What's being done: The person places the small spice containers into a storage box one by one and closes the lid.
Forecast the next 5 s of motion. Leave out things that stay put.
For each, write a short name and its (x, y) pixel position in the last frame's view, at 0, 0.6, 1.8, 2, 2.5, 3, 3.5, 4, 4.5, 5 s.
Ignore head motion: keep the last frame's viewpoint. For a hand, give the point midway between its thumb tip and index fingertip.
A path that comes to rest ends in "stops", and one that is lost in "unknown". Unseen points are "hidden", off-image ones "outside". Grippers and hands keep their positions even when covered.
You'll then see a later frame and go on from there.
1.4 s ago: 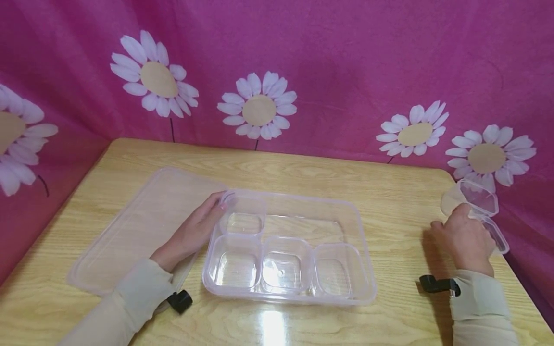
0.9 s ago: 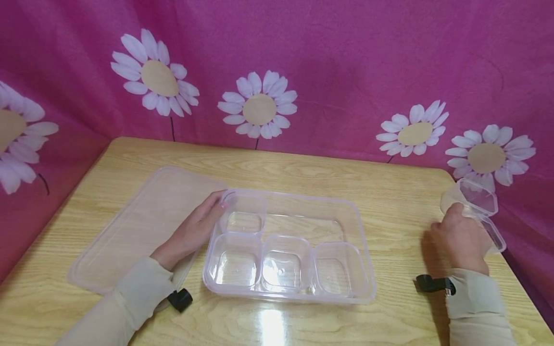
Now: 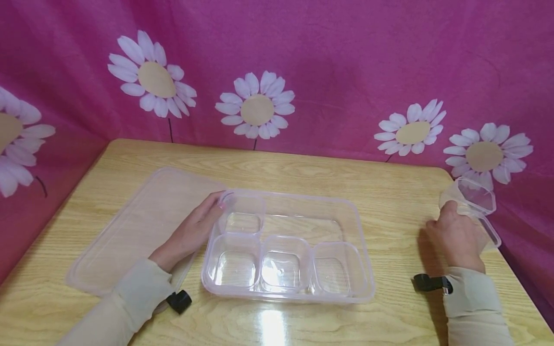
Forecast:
small clear plastic spice container: (474, 233) (462, 227) (430, 214) (425, 212) (414, 207) (410, 202) (406, 199) (402, 196) (397, 194) (393, 193)
right hand: (437, 219) (433, 209) (408, 203) (406, 203) (399, 203) (392, 199) (387, 198) (384, 198) (378, 198) (375, 198)

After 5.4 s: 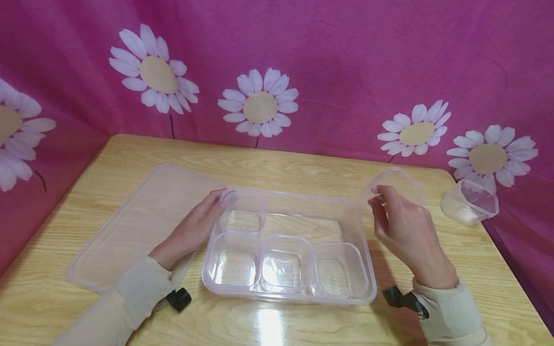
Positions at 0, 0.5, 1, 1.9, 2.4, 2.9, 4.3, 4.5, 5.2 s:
small clear plastic spice container: (393, 193) (388, 192) (384, 193) (374, 192) (360, 196) (339, 202) (290, 206) (289, 211) (287, 218)
right hand: (375, 198) (369, 199) (365, 200) (353, 206) (341, 213) (320, 217) (282, 225) (284, 226) (282, 236)

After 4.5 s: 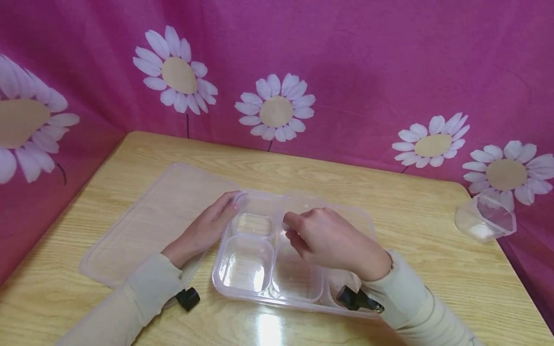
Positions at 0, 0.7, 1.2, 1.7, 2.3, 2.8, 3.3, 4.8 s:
right hand: (297, 232) (295, 241) (295, 247) (294, 246) (296, 247) (295, 247) (292, 244) (341, 209)

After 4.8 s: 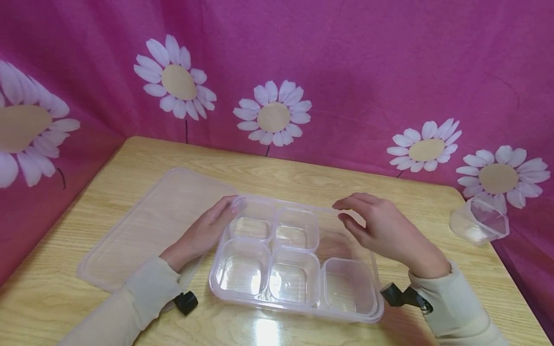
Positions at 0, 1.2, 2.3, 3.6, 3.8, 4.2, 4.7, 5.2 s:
right hand: (337, 212) (377, 205) (419, 199) (447, 207) (450, 209) (453, 213) (459, 216) (458, 223)

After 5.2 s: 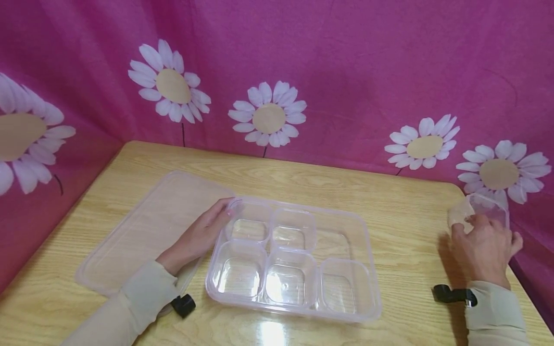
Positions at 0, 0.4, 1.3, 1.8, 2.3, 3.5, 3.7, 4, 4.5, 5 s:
small clear plastic spice container: (479, 217) (475, 218) (468, 220) (457, 219) (449, 218) (430, 206) (427, 205) (420, 202) (411, 200) (400, 198)
right hand: (458, 220) (453, 223) (448, 220) (439, 218) (433, 220) (414, 214) (410, 214) (403, 214) (394, 214) (387, 217)

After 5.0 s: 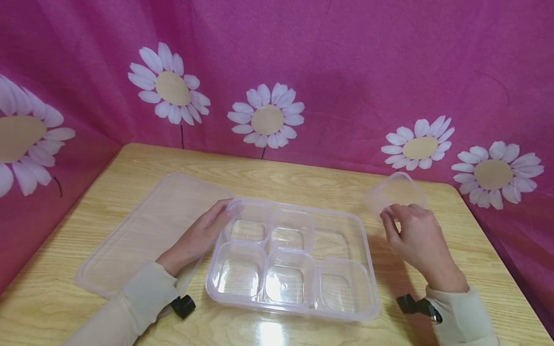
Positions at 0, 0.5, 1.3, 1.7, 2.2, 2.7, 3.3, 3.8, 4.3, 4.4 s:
small clear plastic spice container: (396, 198) (387, 197) (378, 192) (374, 194) (365, 204) (358, 209) (353, 211) (350, 213) stops
right hand: (384, 217) (376, 218) (370, 215) (365, 219) (358, 229) (354, 232) (348, 234) (346, 237) stops

